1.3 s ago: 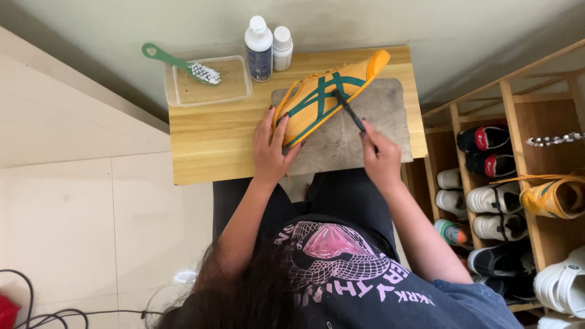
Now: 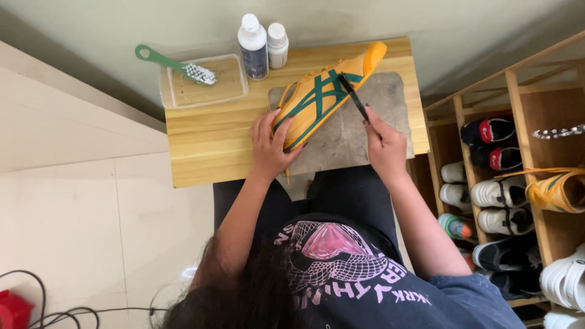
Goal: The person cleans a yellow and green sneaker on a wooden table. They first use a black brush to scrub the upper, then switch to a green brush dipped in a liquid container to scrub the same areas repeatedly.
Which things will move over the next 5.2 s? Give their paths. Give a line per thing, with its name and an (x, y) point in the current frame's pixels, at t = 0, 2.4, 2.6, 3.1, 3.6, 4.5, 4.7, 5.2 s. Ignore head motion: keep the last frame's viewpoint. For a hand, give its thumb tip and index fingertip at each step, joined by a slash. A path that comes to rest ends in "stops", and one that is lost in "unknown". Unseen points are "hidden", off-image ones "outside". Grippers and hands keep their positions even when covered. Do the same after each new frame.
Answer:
black brush: (355, 98) (380, 112) (380, 112) (380, 112) (380, 112) (373, 117) (385, 127) (384, 102)

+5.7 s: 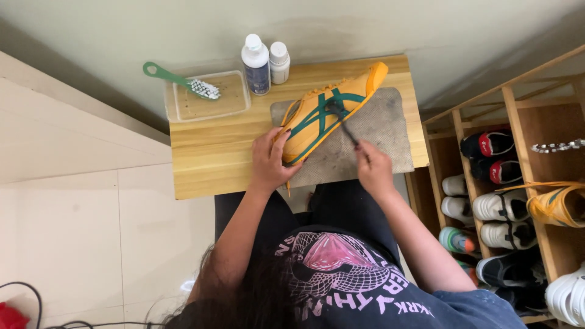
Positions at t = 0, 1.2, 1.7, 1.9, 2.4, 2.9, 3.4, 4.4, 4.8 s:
black brush: (345, 126) (328, 140) (342, 128) (350, 125) (341, 131) (352, 126) (348, 127) (337, 134) (360, 116)
right hand: (358, 149)/(354, 143) (353, 155)/(347, 146) (361, 151)/(357, 142) (362, 153)/(357, 143) (362, 149)/(359, 140) (372, 145)/(369, 135) (362, 148)/(360, 140) (360, 149)/(355, 141) (370, 143)/(364, 135)

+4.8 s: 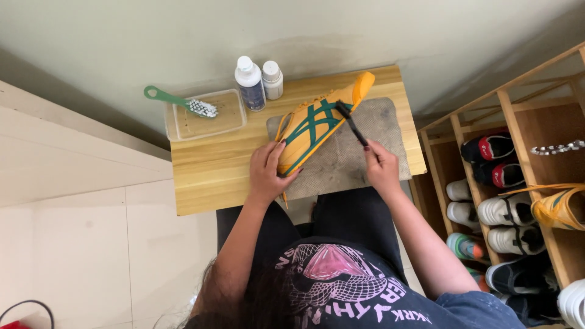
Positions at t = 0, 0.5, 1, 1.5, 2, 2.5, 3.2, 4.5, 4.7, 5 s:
black brush: (354, 127) (345, 135) (333, 147) (343, 135) (367, 119) (340, 141) (311, 154) (363, 126) (347, 137) (340, 139)
right hand: (366, 153)/(360, 145) (362, 158)/(355, 150) (354, 162)/(349, 154) (359, 158)/(356, 148) (377, 147)/(373, 135) (352, 163)/(347, 152) (337, 174)/(327, 160) (374, 151)/(369, 138) (365, 156)/(360, 144) (360, 160)/(354, 148)

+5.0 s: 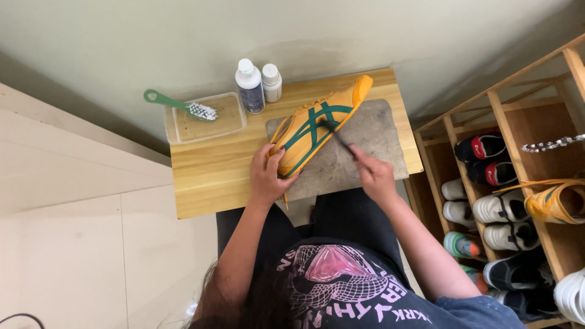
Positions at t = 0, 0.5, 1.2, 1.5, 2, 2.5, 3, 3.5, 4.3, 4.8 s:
black brush: (339, 139) (363, 124) (336, 146) (350, 134) (334, 144) (325, 153) (338, 141) (390, 107) (380, 119) (380, 123)
right hand: (359, 158)/(353, 147) (372, 151)/(370, 139) (361, 163)/(355, 151) (365, 157)/(360, 147) (357, 161)/(352, 150) (350, 168)/(343, 157) (356, 167)/(349, 155) (396, 124)/(395, 116) (399, 130)/(406, 121) (423, 137)/(416, 136)

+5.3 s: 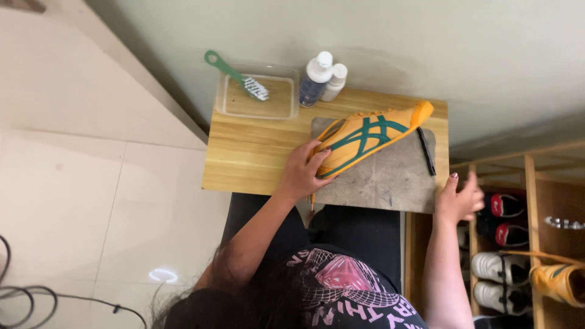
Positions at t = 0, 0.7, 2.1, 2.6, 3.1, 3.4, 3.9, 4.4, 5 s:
green brush with white bristles: (238, 76) (219, 60) (275, 101) (272, 112) (272, 116) (284, 115) stops
right hand: (457, 173)/(469, 171) (231, 68)/(215, 64) (284, 106)/(277, 106) (275, 128)/(272, 117) (274, 132)/(274, 122) (281, 129)/(293, 120) (282, 127)/(295, 127) stops

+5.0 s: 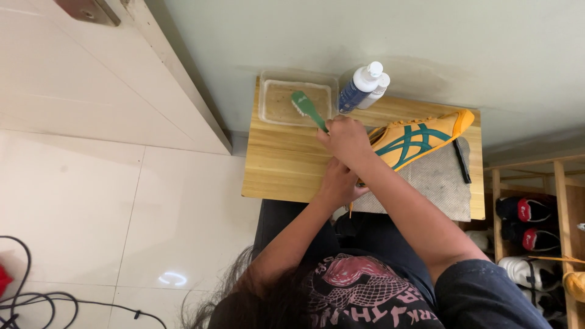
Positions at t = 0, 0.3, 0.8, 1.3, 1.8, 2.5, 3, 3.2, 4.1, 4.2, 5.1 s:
green brush with white bristles: (316, 117) (313, 116) (302, 120) (306, 126) (444, 157) (426, 164) (427, 166) (451, 159) (427, 164) (420, 172) (450, 161)
left hand: (373, 180)/(366, 164) (368, 178)/(366, 161) (371, 177)/(368, 156) (370, 179)/(367, 153) (377, 182)/(368, 149) (380, 183)/(372, 156) (380, 183)/(375, 157) (380, 183)/(376, 158) (378, 184)/(373, 159) (379, 183)/(373, 158) (384, 182)/(380, 159)
right hand: (318, 132)/(335, 133) (314, 135)/(327, 134) (305, 141)/(316, 139) (309, 140)/(322, 142) (440, 182)/(450, 177) (431, 184)/(439, 175) (429, 185)/(436, 177) (445, 182)/(451, 177) (432, 182)/(436, 180) (428, 184)/(433, 181) (447, 179)/(455, 170)

